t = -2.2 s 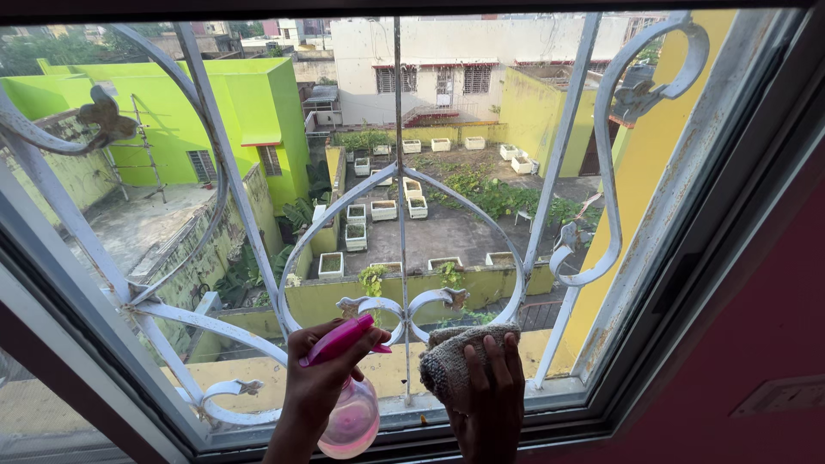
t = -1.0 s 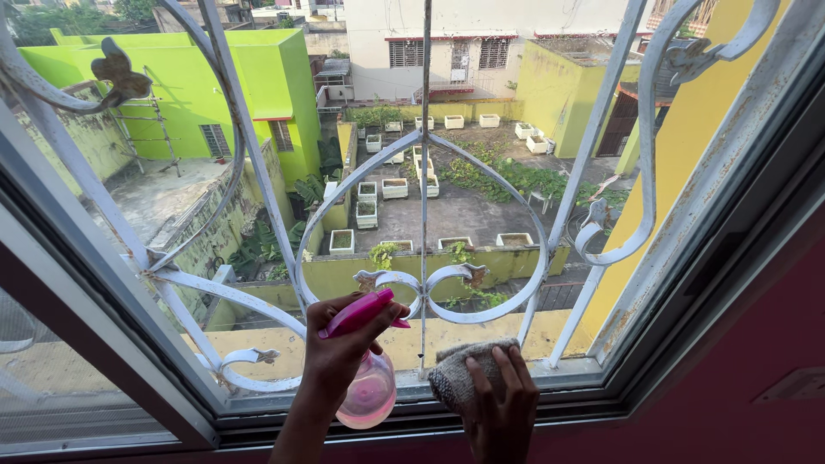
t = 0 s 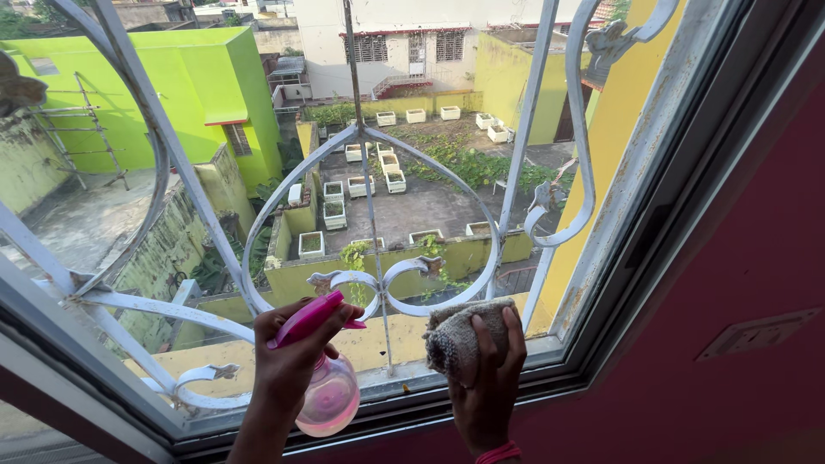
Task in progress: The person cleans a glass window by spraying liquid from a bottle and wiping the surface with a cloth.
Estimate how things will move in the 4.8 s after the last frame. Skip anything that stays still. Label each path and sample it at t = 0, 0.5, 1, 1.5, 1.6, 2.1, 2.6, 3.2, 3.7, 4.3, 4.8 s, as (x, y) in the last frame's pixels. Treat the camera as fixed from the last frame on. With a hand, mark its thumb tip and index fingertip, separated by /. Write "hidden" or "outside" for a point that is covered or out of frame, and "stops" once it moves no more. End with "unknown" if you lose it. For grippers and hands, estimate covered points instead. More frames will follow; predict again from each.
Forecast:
pink spray bottle: (324, 369) (324, 362) (322, 370) (288, 358) (286, 348) (285, 352) (296, 363) (308, 378) (312, 371) (309, 378) (321, 381)
grey cleaning cloth: (468, 338) (500, 215) (459, 333) (487, 264) (511, 219) (510, 302) (553, 237) (532, 318) (599, 165) (560, 213) (530, 300)
left hand: (344, 312)/(349, 308) (342, 308)/(347, 300) (343, 316)/(349, 311) (313, 343)/(320, 325) (306, 339)/(311, 323) (314, 331)/(314, 320) (319, 332)/(318, 314) (329, 327)/(327, 315) (333, 318)/(335, 307) (332, 319)/(334, 312) (348, 320)/(353, 312)
right hand: (450, 356)/(478, 319) (470, 227)/(521, 181) (442, 360)/(461, 316) (463, 288)/(516, 247) (480, 245)/(532, 196) (476, 323)/(521, 284) (508, 255)/(568, 197) (505, 333)/(537, 292) (568, 166)/(661, 133) (527, 257)/(570, 193) (500, 312)/(532, 273)

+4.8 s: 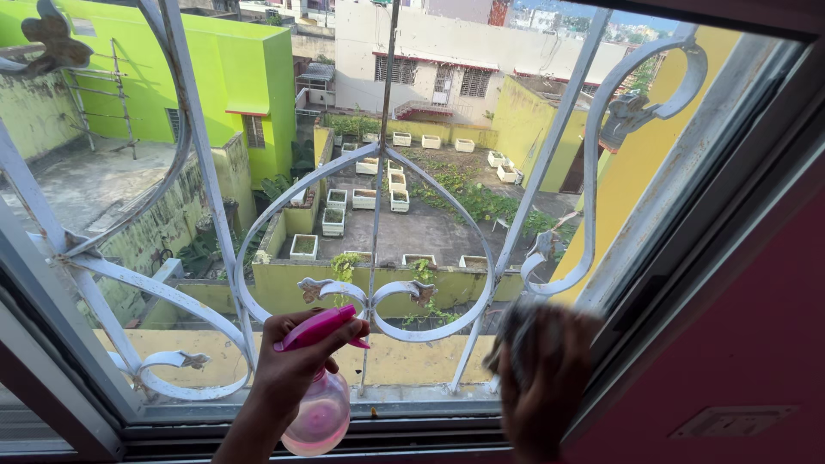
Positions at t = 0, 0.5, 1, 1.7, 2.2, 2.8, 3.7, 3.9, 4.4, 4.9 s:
pink spray bottle: (316, 384) (318, 381) (350, 385) (404, 364) (406, 363) (418, 365) (404, 369) (385, 372) (365, 365) (344, 360)
grey cleaning cloth: (538, 342) (575, 292) (537, 362) (523, 388) (546, 368) (561, 345) (520, 396) (502, 408) (539, 244) (469, 292)
left hand: (354, 327)/(359, 321) (356, 326)/(358, 317) (394, 328)/(394, 317) (453, 311)/(449, 300) (458, 315)/(451, 303) (471, 313)/(461, 300) (456, 319)/(445, 310) (434, 322)/(407, 305) (413, 310)/(402, 299) (386, 293)/(387, 290)
right hand: (505, 348)/(544, 315) (537, 301)/(582, 269) (516, 368)/(548, 339) (492, 409)/(515, 372) (516, 370)/(547, 347) (530, 348)/(565, 327) (495, 399)/(519, 378) (479, 425)/(493, 395) (509, 255)/(525, 222) (444, 300)/(453, 269)

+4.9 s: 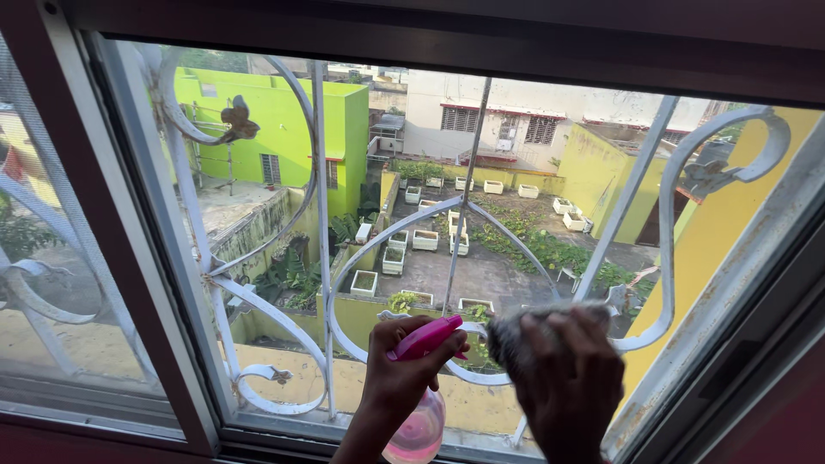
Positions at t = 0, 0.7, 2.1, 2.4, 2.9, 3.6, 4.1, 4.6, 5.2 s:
pink spray bottle: (416, 396) (387, 360) (246, 448) (245, 448) (236, 457) (328, 432) (327, 410) (297, 391) (265, 327)
grey cleaning cloth: (543, 343) (505, 338) (504, 353) (502, 351) (506, 355) (474, 396) (479, 260) (450, 268) (422, 338)
left hand: (459, 336)/(460, 332) (423, 273)/(419, 274) (279, 317)/(244, 315) (275, 313)/(260, 320) (261, 323)/(250, 332) (355, 356)/(352, 356) (354, 342)/(355, 341) (335, 326)/(338, 319) (297, 263)/(307, 257)
right hand: (515, 348)/(528, 319) (483, 355)/(477, 319) (474, 372)/(472, 330) (481, 374)/(471, 332) (474, 370)/(476, 334) (446, 408)/(446, 377) (446, 285)/(454, 238) (429, 295)/(420, 250) (410, 357)/(385, 321)

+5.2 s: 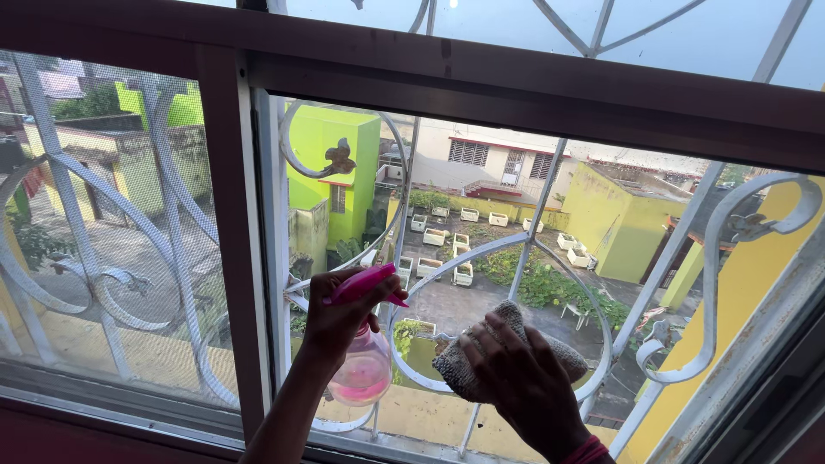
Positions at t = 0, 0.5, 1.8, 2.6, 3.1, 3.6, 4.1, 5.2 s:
grey cleaning cloth: (499, 354) (525, 251) (494, 286) (487, 289) (519, 213) (495, 288) (514, 233) (495, 283)
right hand: (484, 373)/(467, 337) (503, 284)/(512, 243) (478, 311)/(487, 279) (473, 309)/(470, 273) (492, 237)/(489, 199) (483, 309)/(479, 278) (488, 257)/(503, 218) (477, 319)/(502, 286)

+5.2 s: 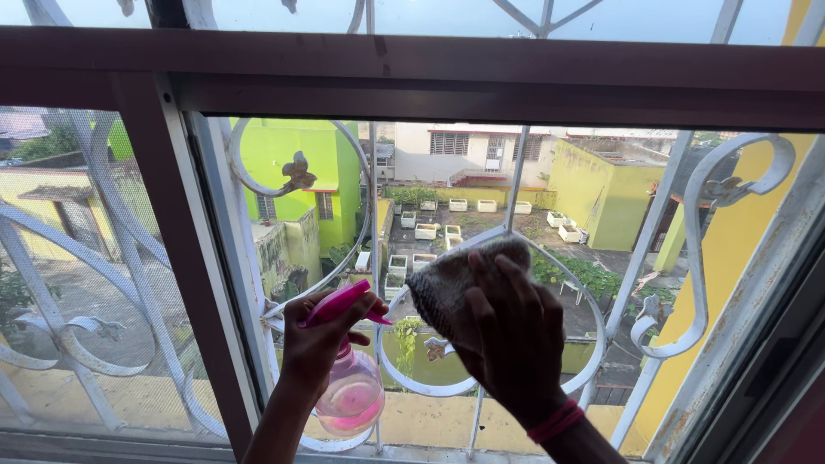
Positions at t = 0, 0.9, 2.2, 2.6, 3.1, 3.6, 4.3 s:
pink spray bottle: (347, 362) (338, 367) (336, 370) (332, 370) (329, 376) (328, 382) (325, 384)
grey cleaning cloth: (469, 287) (448, 280) (427, 334) (429, 198) (423, 284) (427, 328) (426, 341)
left hand: (367, 298)/(371, 295) (358, 303)/(363, 298) (362, 309)/(362, 300) (356, 310)/(362, 303) (361, 320)/(368, 312) stops
right hand: (456, 326)/(476, 290) (428, 330)/(442, 271) (410, 373)/(413, 325) (419, 225)/(415, 187) (416, 308)/(395, 274) (408, 355)/(407, 313) (409, 361)/(405, 328)

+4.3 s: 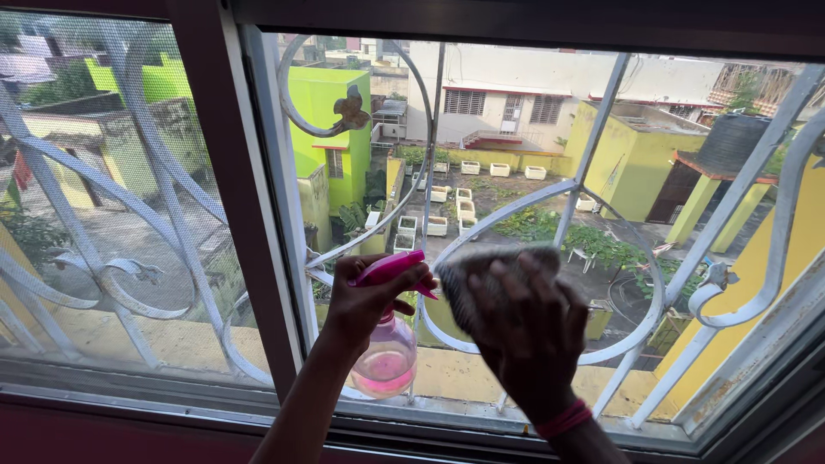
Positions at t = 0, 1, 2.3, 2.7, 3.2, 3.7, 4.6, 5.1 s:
pink spray bottle: (385, 327) (376, 335) (350, 299) (353, 303) (352, 305) (355, 304) (352, 305) (348, 306)
grey cleaning cloth: (496, 290) (496, 327) (491, 335) (502, 306) (502, 326) (497, 363) (508, 298) (489, 351)
left hand: (420, 272)/(421, 263) (411, 279)/(411, 269) (380, 236)/(385, 234) (384, 240)/(387, 238) (384, 240)/(387, 235) (387, 240)/(390, 235) (383, 244)/(386, 233) (379, 244)/(382, 233)
right hand: (475, 309)/(476, 275) (476, 346)/(468, 316) (474, 348)/(469, 320) (491, 326)/(484, 296) (489, 344)/(478, 314) (483, 378)/(476, 349) (490, 312)/(489, 280) (478, 363)/(475, 333)

